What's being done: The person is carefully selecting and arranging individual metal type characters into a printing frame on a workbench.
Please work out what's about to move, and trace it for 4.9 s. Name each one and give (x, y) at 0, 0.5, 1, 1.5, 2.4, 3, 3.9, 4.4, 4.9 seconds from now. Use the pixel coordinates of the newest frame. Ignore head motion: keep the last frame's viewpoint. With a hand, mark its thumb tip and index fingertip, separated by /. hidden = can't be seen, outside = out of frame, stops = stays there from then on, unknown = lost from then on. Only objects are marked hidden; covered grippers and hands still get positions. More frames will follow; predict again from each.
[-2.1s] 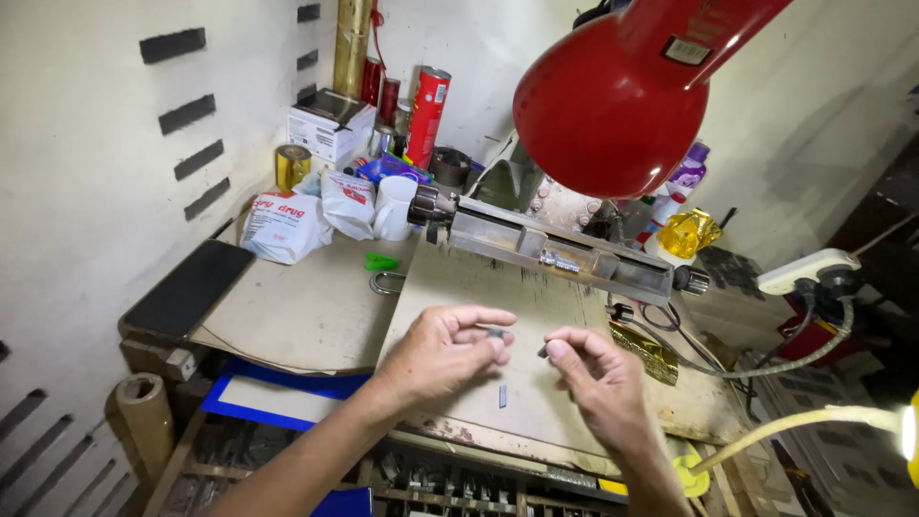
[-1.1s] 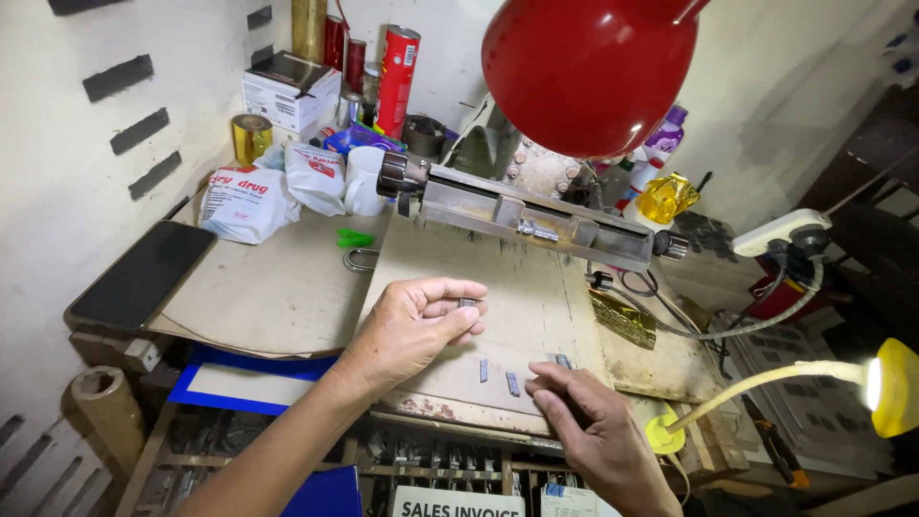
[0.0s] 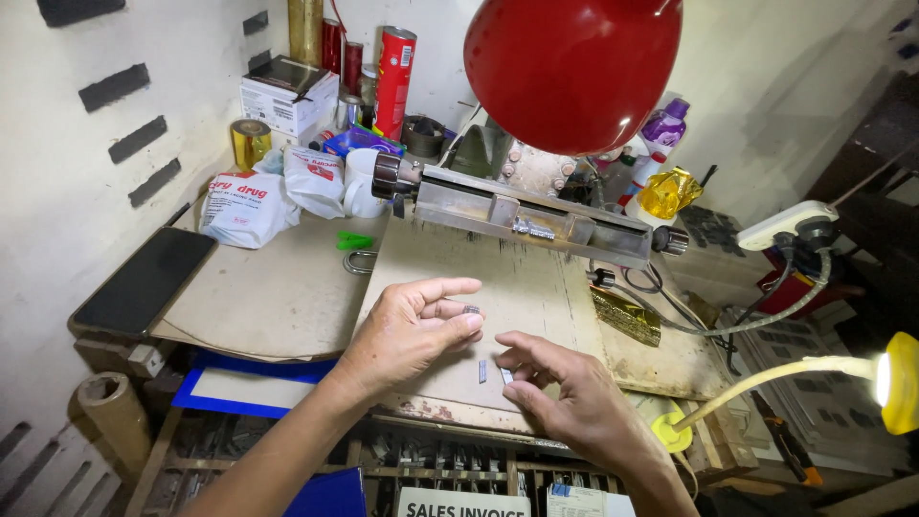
small stack of metal type: (472, 310) (469, 310) (474, 315) (476, 315) (479, 321) (483, 324) stops
left hand: (478, 322)/(481, 284) (476, 322)/(479, 293) (484, 327)/(484, 299) (481, 326)/(485, 296) (487, 333)/(495, 296) stops
right hand: (507, 392)/(503, 332) (483, 388)/(475, 325) (487, 359)/(492, 308) (470, 350)/(467, 311) (481, 337)/(492, 288) (482, 343)/(477, 311) (484, 343)/(482, 308) (485, 353)/(488, 301) (485, 346)/(490, 305)

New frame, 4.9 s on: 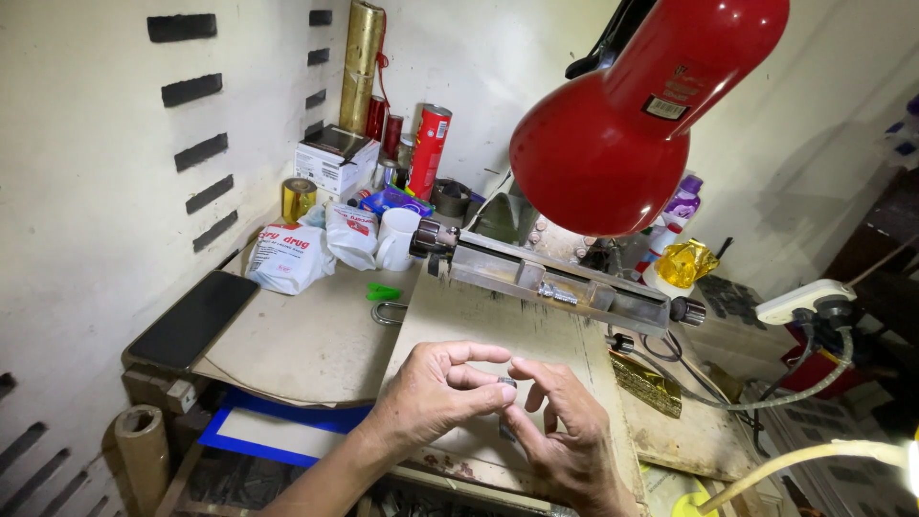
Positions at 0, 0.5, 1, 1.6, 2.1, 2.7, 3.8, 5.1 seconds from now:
right hand: (506, 402)/(513, 361) (507, 400)/(517, 360) (506, 405)/(515, 367) (497, 411)/(499, 367) (497, 409)/(490, 374) (501, 409)/(491, 378) (509, 406)/(512, 365) (509, 408)/(504, 376)

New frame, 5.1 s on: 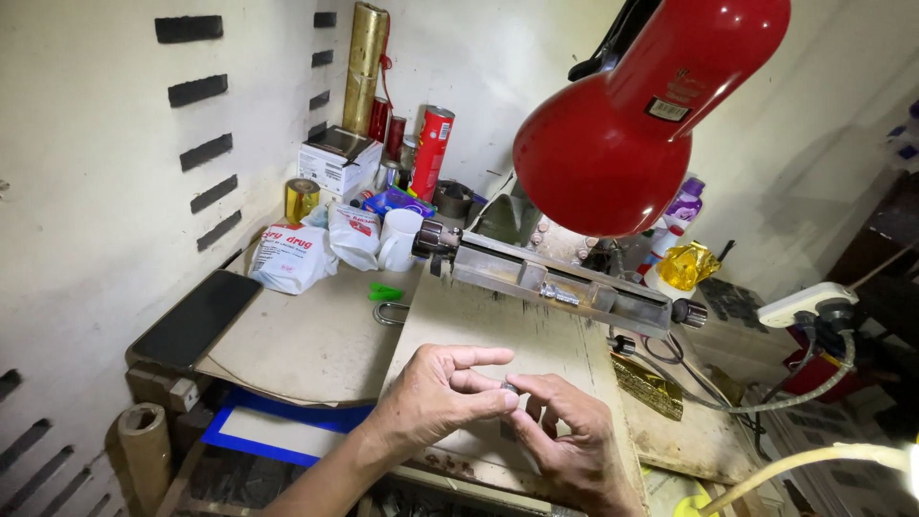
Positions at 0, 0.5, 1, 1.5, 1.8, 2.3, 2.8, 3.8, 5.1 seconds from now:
small stack of metal type: (510, 388) (510, 387) (517, 394) (518, 397) (519, 394) hidden hidden (538, 374) (542, 370)
left hand: (516, 401)/(514, 353) (516, 400)/(514, 347) (523, 409)/(522, 353) (524, 413)/(527, 362) (520, 414)/(529, 380) (507, 381)/(511, 358) (507, 379)/(512, 360) (541, 391)/(546, 352) (546, 387)/(554, 347)
right hand: (511, 410)/(506, 379) (582, 434)/(592, 394) (589, 434)/(583, 410) (585, 428)/(578, 407) (593, 430)/(582, 409) (615, 407)/(599, 417) (605, 410)/(590, 407) (597, 417)/(581, 407) (556, 394)/(544, 374)

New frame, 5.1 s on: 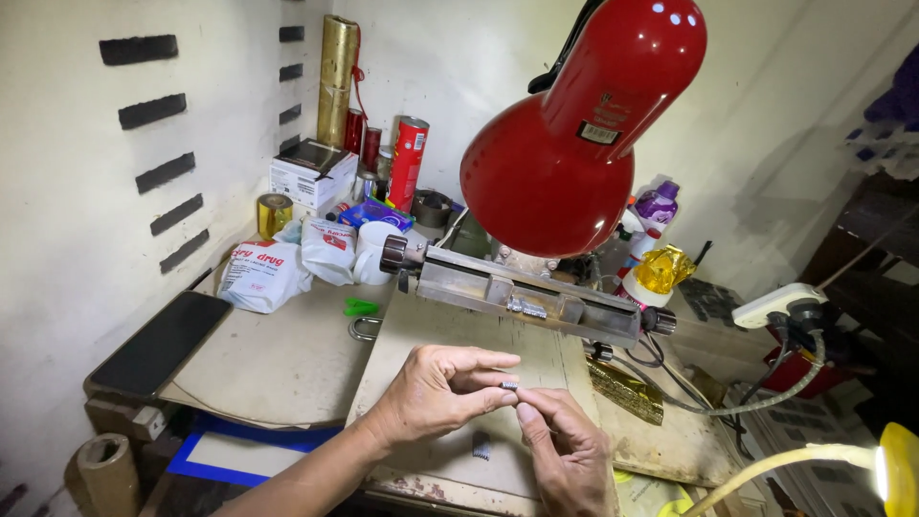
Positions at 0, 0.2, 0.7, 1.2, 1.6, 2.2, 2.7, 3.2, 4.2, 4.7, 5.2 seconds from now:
small stack of metal type: (508, 386) (509, 389) (500, 380) (497, 381) (497, 382) (497, 384) (496, 384) (496, 384) (505, 402) (451, 399) (414, 435)
single metal type piece: hidden hidden hidden hidden hidden hidden hidden hidden (512, 402) (499, 451) (490, 449)
left hand: (512, 404)/(520, 362) (512, 406)/(522, 369) (509, 392)/(511, 372) (506, 396)/(508, 360) (505, 397)/(506, 369) (503, 398)/(506, 369) (504, 399)/(506, 371) (504, 398)/(506, 369) (507, 421)/(515, 384) (459, 417)/(459, 381) (424, 450)/(422, 412)
right hand: (524, 410)/(511, 390) (522, 413)/(511, 394) (512, 411)/(497, 389) (509, 412)/(494, 390) (510, 411)/(496, 390) (513, 410)/(502, 391) (509, 411)/(497, 393) (510, 411)/(495, 393) (512, 415)/(507, 398) (507, 472)/(505, 455) (493, 475)/(492, 448)

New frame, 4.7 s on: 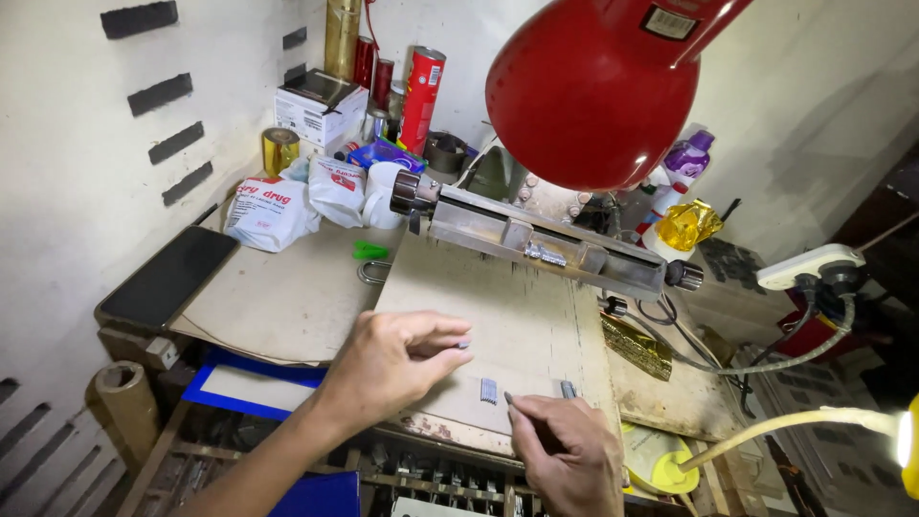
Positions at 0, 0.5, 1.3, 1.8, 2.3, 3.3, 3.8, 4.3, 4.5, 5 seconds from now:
small stack of metal type: (462, 345) (425, 377) (468, 481) outside outside hidden hidden hidden hidden (293, 323)
left hand: (470, 363)/(471, 327) (434, 393)/(433, 355) outside/(497, 515) outside outside outside outside outside/(249, 465) (230, 449)/(204, 403) (253, 331)/(254, 309)
right hand: (515, 418)/(513, 402) (501, 420)/(501, 395) outside outside outside outside outside outside (253, 400)/(252, 403) (313, 304)/(314, 308)

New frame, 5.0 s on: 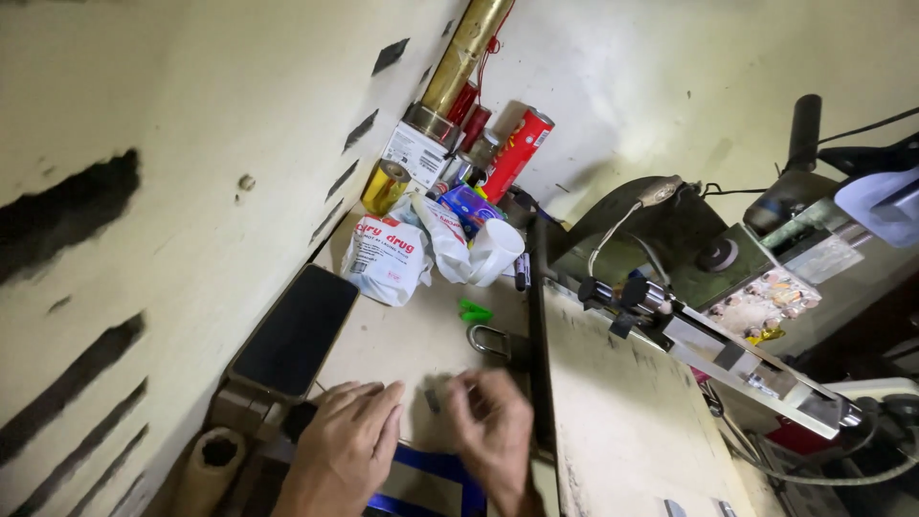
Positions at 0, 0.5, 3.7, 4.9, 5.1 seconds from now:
purple marker pen: (521, 270) (524, 264) hidden outside outside
left hand: (402, 410)/(406, 385) (389, 402)/(394, 387) (440, 442)/(422, 396) (449, 443)/(423, 395) (521, 454)/(509, 407)
right hand: (461, 383)/(458, 386) (501, 281)/(508, 267) outside outside/(672, 474) outside/(670, 464)

